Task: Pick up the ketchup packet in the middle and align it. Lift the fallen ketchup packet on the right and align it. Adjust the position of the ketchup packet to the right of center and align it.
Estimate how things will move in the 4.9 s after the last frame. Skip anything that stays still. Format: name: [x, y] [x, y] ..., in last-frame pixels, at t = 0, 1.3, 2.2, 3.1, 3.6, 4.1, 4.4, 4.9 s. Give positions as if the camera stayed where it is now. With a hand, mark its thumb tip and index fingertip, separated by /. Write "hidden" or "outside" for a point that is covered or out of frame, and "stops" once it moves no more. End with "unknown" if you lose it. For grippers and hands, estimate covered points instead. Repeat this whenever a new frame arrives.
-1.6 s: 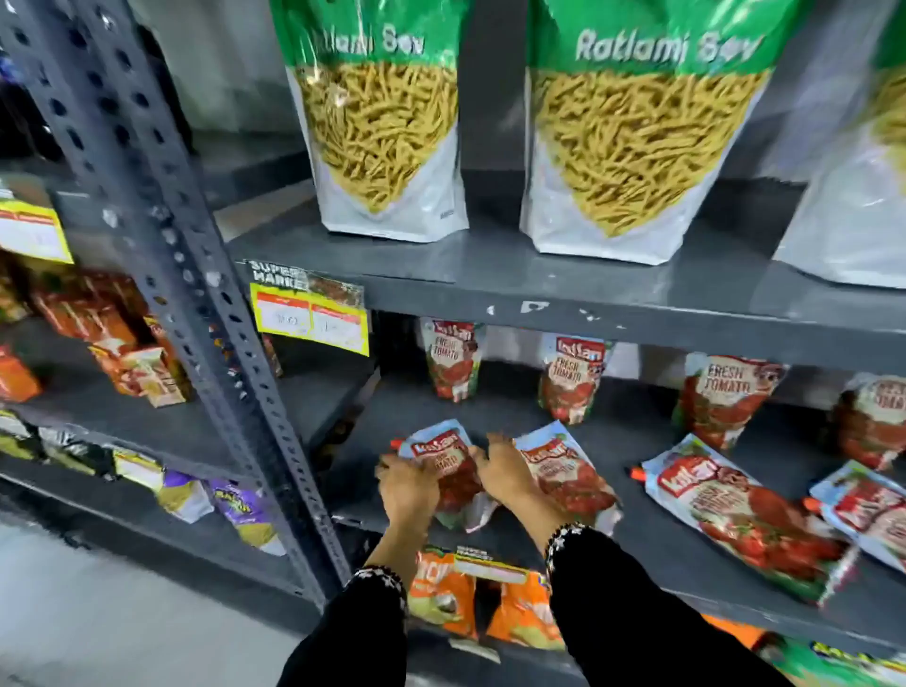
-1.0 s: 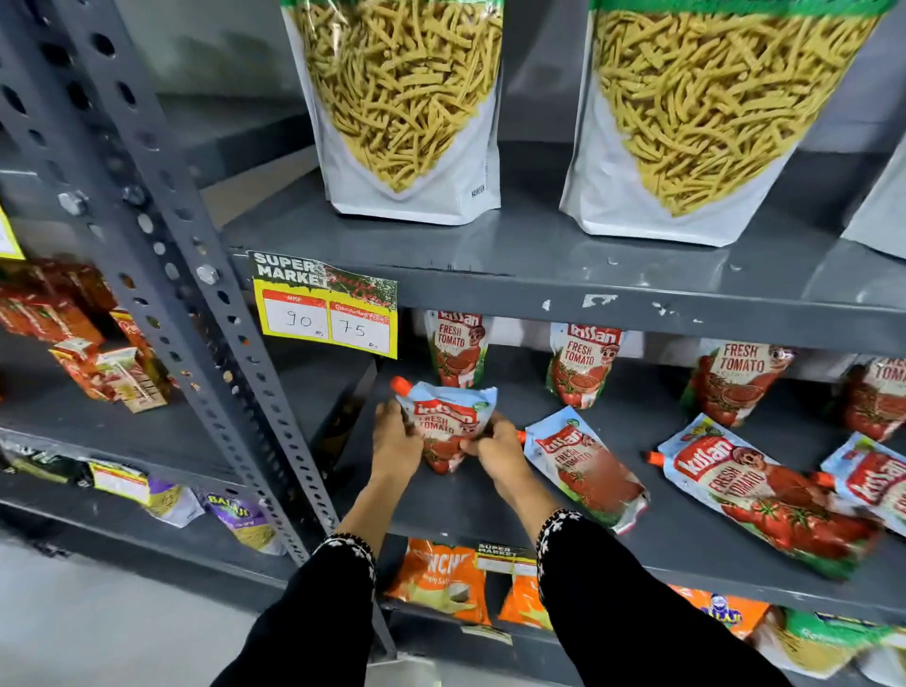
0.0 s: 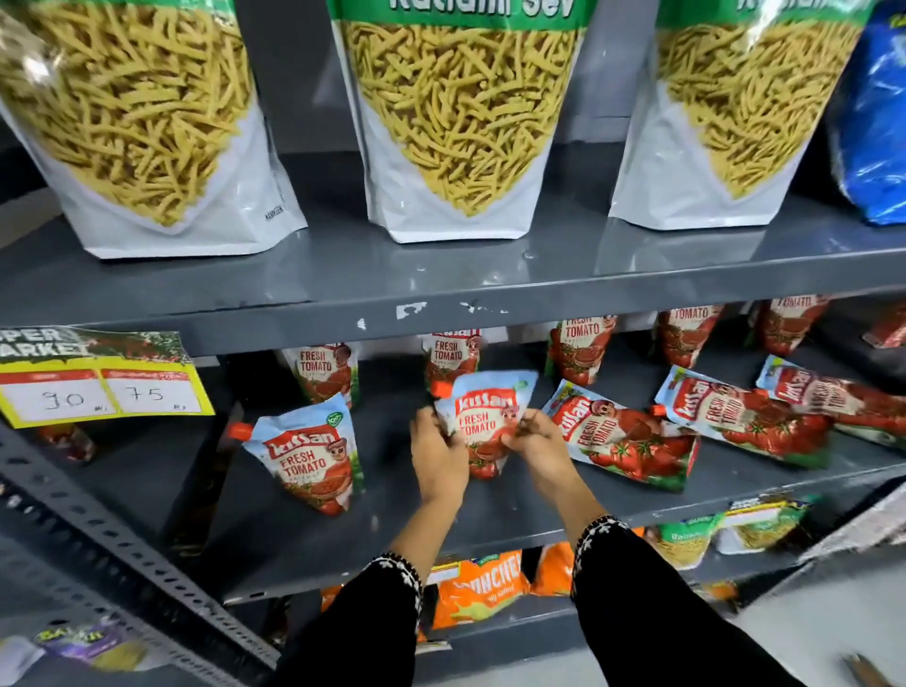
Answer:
large Kissan ketchup pouch: [619, 436] [640, 389] [648, 387] stops
large Kissan ketchup pouch: [743, 416] [743, 416] [742, 420] [788, 382] [798, 379] stops
large Kissan ketchup pouch: [841, 402] [841, 402] [841, 402] [841, 402] [826, 403] [822, 409] [843, 377] [879, 367]
left hand: [455, 437]/[443, 420] [612, 399]/[595, 393] [750, 425]/[713, 431] [757, 394]/[746, 378] [825, 406]/[849, 419] [856, 410]/[816, 412] [873, 384]/[838, 380] [888, 372]/[860, 383]
right hand: [502, 447]/[502, 425] [667, 424]/[662, 399] [789, 411]/[804, 410] [793, 430]/[809, 413] [864, 378]/[844, 365] [857, 395]/[877, 391] [882, 386]/[891, 374] outside/[896, 368]

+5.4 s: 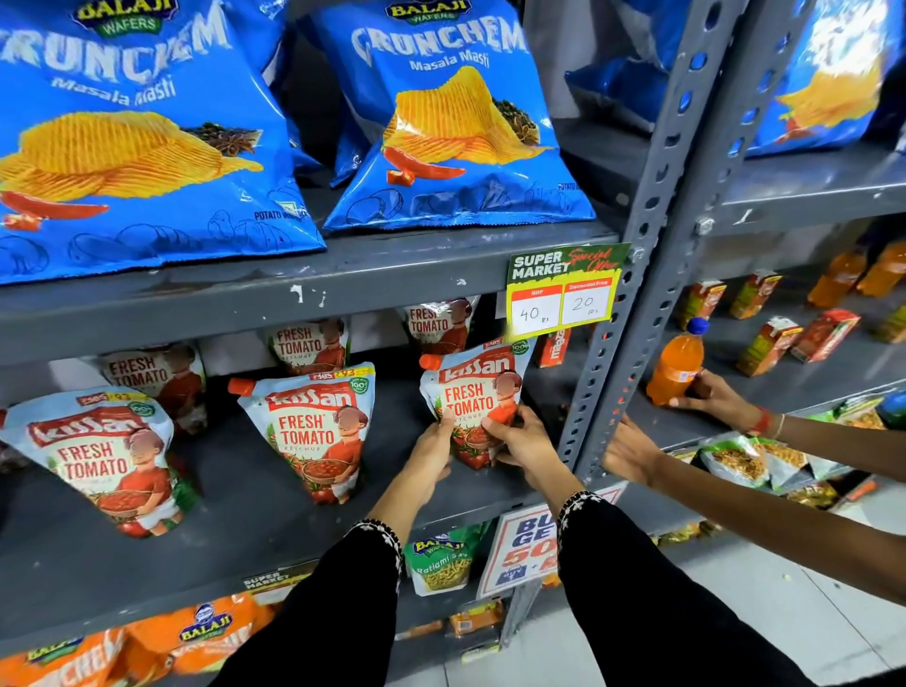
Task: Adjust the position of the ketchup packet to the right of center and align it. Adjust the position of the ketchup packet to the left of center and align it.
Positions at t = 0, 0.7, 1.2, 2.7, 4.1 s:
large Kissan ketchup pouch: [314, 431] [314, 431] [320, 432] [330, 427] [342, 433]
left hand: [449, 410]/[450, 419] [371, 463]/[378, 476] [285, 436]/[285, 445] [219, 462]/[237, 491] [70, 482]/[99, 494]
right hand: [483, 421]/[500, 409] [442, 458]/[468, 460] [332, 458]/[363, 450] [324, 468]/[351, 464] [129, 475]/[161, 479]

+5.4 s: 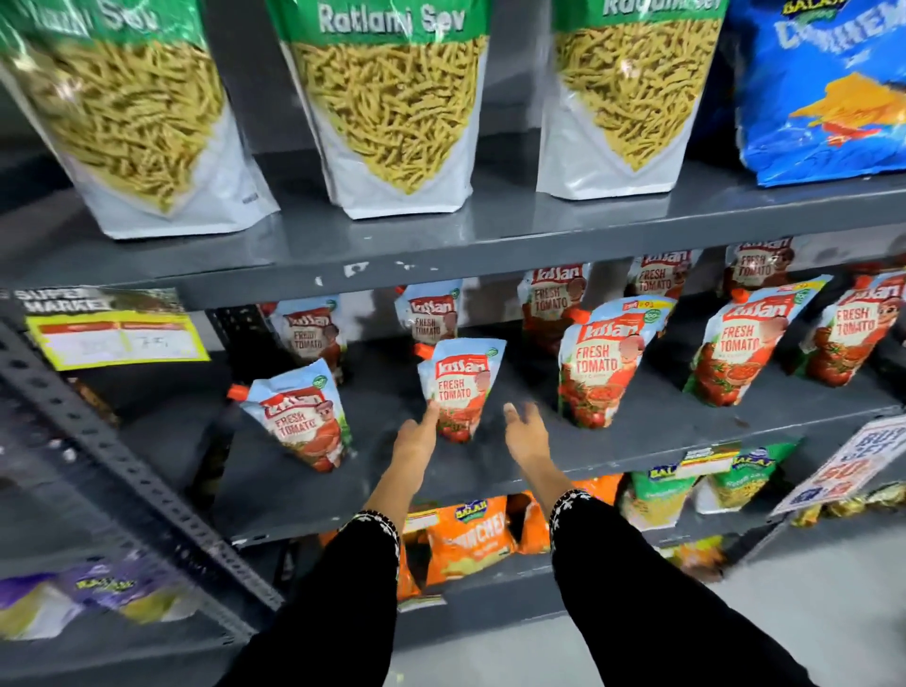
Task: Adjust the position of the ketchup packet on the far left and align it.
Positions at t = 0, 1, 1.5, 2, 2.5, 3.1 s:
left hand: [433, 399]/[421, 425] [426, 393]/[425, 401] [426, 394]/[422, 402] [378, 424]/[372, 441] [279, 421]/[267, 439] [271, 412]/[284, 422]
right hand: [509, 403]/[528, 400] [458, 391]/[463, 395] [457, 395]/[462, 400] [447, 423]/[468, 431] [328, 411]/[371, 409] [311, 415]/[325, 425]

